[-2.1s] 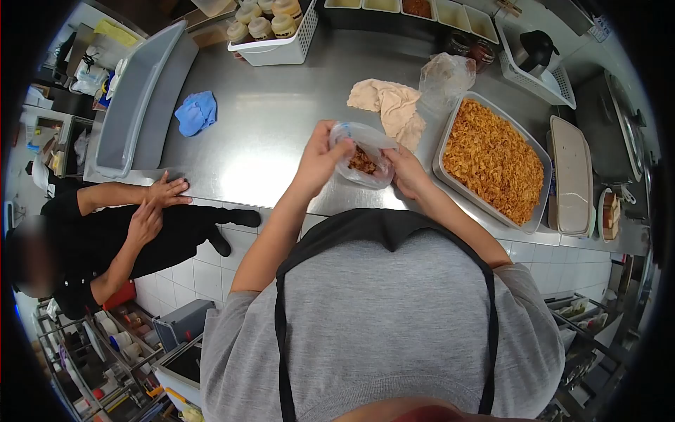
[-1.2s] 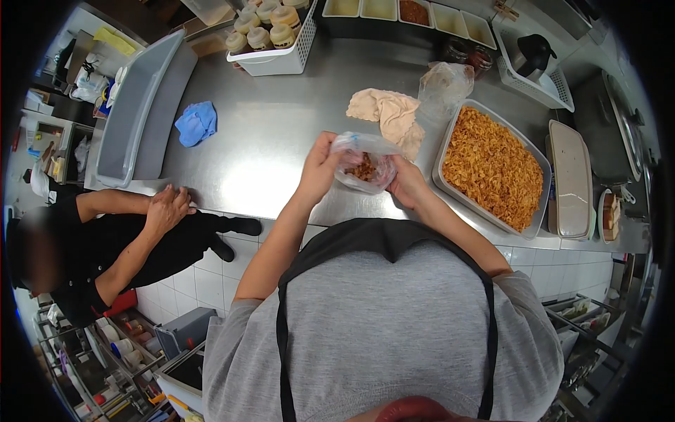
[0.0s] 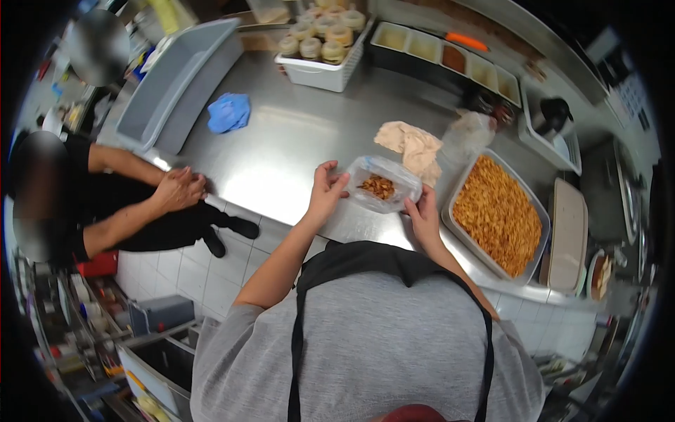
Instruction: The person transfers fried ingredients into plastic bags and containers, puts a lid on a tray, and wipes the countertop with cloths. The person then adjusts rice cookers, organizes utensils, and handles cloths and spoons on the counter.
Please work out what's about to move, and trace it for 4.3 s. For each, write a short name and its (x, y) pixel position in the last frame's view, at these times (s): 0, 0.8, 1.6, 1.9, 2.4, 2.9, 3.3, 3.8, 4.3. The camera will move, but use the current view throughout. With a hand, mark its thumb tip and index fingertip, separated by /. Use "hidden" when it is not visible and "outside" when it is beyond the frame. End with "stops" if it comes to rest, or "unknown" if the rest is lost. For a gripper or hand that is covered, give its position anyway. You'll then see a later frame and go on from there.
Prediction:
left hand: (345, 173)/(336, 164) (338, 193)/(327, 178) (338, 194)/(332, 182) (330, 207)/(324, 194) (292, 325)/(287, 321) (237, 346)/(235, 345) (217, 326)/(217, 325) (180, 334)/(181, 334) (134, 308)/(131, 304)
right hand: (406, 198)/(415, 185) (397, 213)/(402, 210) (398, 214)/(403, 212) (390, 233)/(400, 235) (316, 274)/(328, 270) (314, 273)/(323, 267) (238, 245)/(240, 237) (160, 295)/(162, 289) (136, 289)/(138, 283)

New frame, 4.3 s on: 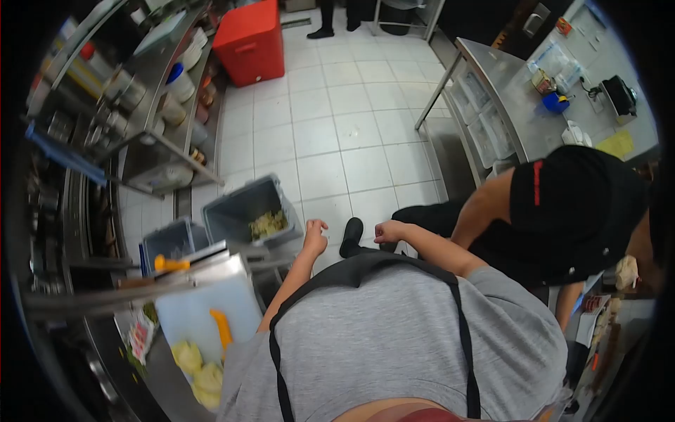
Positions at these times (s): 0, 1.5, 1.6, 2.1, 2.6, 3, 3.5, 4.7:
empty clear plastic bag: hidden hidden hidden hidden hidden (585, 60) (592, 51) (532, 152)
left hand: (322, 238)/(324, 228) (506, 35)/(507, 37) (528, 35)/(529, 36) (571, 60)/(574, 59) (581, 58)/(579, 57) (588, 53)/(587, 53) (596, 43)/(595, 39) (517, 130)/(515, 132)
right hand: (374, 244)/(378, 237) (511, 87)/(512, 89) (518, 91)/(520, 93) (518, 100)/(521, 103) (519, 101)/(523, 104) (517, 111)/(518, 114) (489, 157)/(487, 165) (541, 170)/(538, 170)

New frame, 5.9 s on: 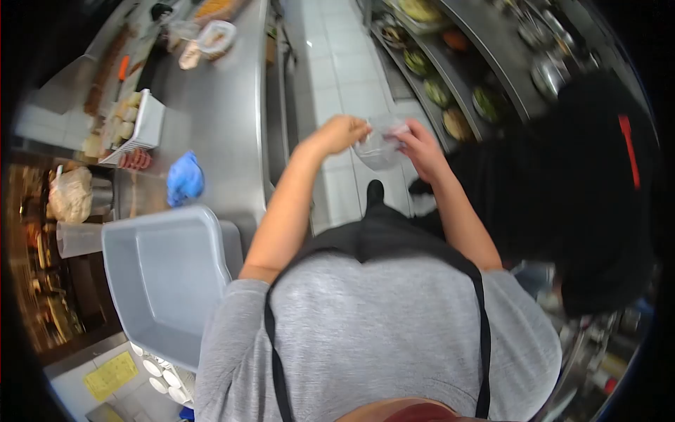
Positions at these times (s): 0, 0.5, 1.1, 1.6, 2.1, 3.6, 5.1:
empty clear plastic bag: (380, 143) (350, 13) outside outside outside outside outside
left hand: (369, 129)/(359, 136) (324, 7)/(322, 9) outside outside outside (222, 9)/(218, 16) (138, 79)/(134, 82)
right hand: (399, 129)/(393, 127) (362, 6)/(354, 9) outside outside outside outside outside

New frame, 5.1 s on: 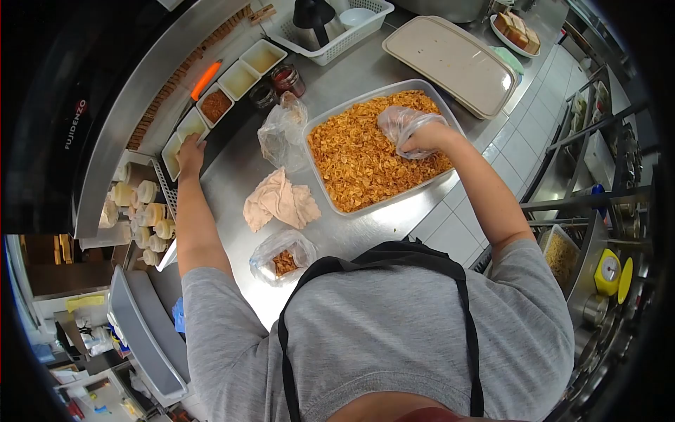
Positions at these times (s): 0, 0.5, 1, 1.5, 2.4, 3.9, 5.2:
empty clear plastic bag: (406, 130) (421, 101) (417, 98) (410, 94) (364, 125) (396, 124) (412, 114)
small white rectangular container: (192, 128) (189, 144) (349, 258) (345, 261) (360, 179) (369, 180) (230, 205)
left hand: (202, 142)/(199, 135) (182, 164)/(174, 153) (335, 268)/(309, 254) (339, 287)/(290, 226) (351, 213)/(299, 144) (364, 213)/(312, 149) (253, 218)/(205, 218)
right hand: (401, 151)/(397, 133) (410, 119)/(411, 114) (405, 117)/(400, 105) (401, 117)/(400, 113) (384, 164)/(340, 149) (391, 154)/(376, 136) (398, 131)/(394, 119)

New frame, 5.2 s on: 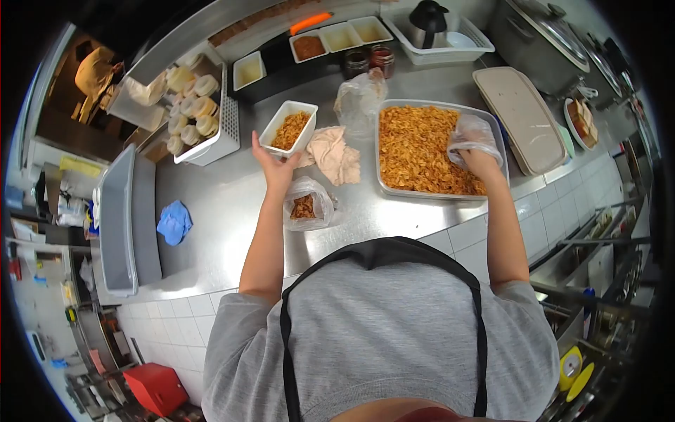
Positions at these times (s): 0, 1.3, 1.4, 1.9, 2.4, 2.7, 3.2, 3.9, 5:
empty clear plastic bag: (472, 140) (479, 151) (480, 151) (486, 162) hidden hidden hidden hidden hidden
large tray of fried flakes: (438, 150) (438, 150) (438, 150) (438, 150) (438, 150) (438, 150) (438, 150) (438, 150) (447, 194)
beige tray lid: (521, 118) (521, 121) (519, 123) (509, 93) (459, 147) (447, 153) (441, 153) (442, 157) (453, 176)
left hand: (300, 153)/(256, 130) (478, 189)/(488, 166) (480, 182)/(490, 159) (432, 43)/(429, 58) (421, 155)/(411, 134) (402, 182)/(388, 171) (399, 120)/(383, 100) (409, 114)/(401, 92) (392, 183)/(385, 165)
right hand: (459, 145)/(459, 134) (540, 164)/(542, 174) (538, 171)/(546, 178) (550, 162)/(553, 158) (523, 163)/(518, 159) (503, 135)/(501, 128) (496, 127)/(494, 118) (495, 120)/(500, 107) (513, 206)/(505, 204)

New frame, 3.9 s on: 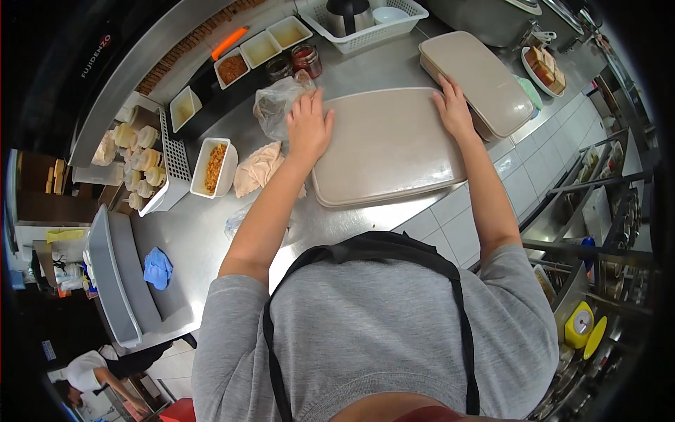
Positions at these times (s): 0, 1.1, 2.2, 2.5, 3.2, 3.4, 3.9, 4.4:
small white rectangular container: (214, 168) (214, 168) (210, 168) (209, 172) (196, 196) (195, 198) (196, 191) (194, 192)
large tray of fried flakes: (390, 200) (400, 185) (479, 83) (473, 79) stops
beige tray lid: (388, 146) (401, 165) (492, 67) (488, 63) stops
peach cloth: (259, 169) (259, 169) (259, 169) (259, 169) (232, 123) (241, 113) (439, 227) (255, 109)
left hand: (335, 114)/(321, 93) (330, 192)/(323, 173) (217, 177)/(198, 164) (208, 201)/(184, 193) (199, 221)/(194, 220) (199, 223)/(194, 222) (199, 215)/(195, 215) (202, 221)/(196, 218)
right hand: (437, 92)/(441, 76) (475, 183)/(468, 181) (529, 110)/(528, 116) (432, 107)/(442, 93) (232, 112)/(221, 116) (248, 118)/(239, 121) (426, 211)/(421, 217) (255, 120)/(247, 109)

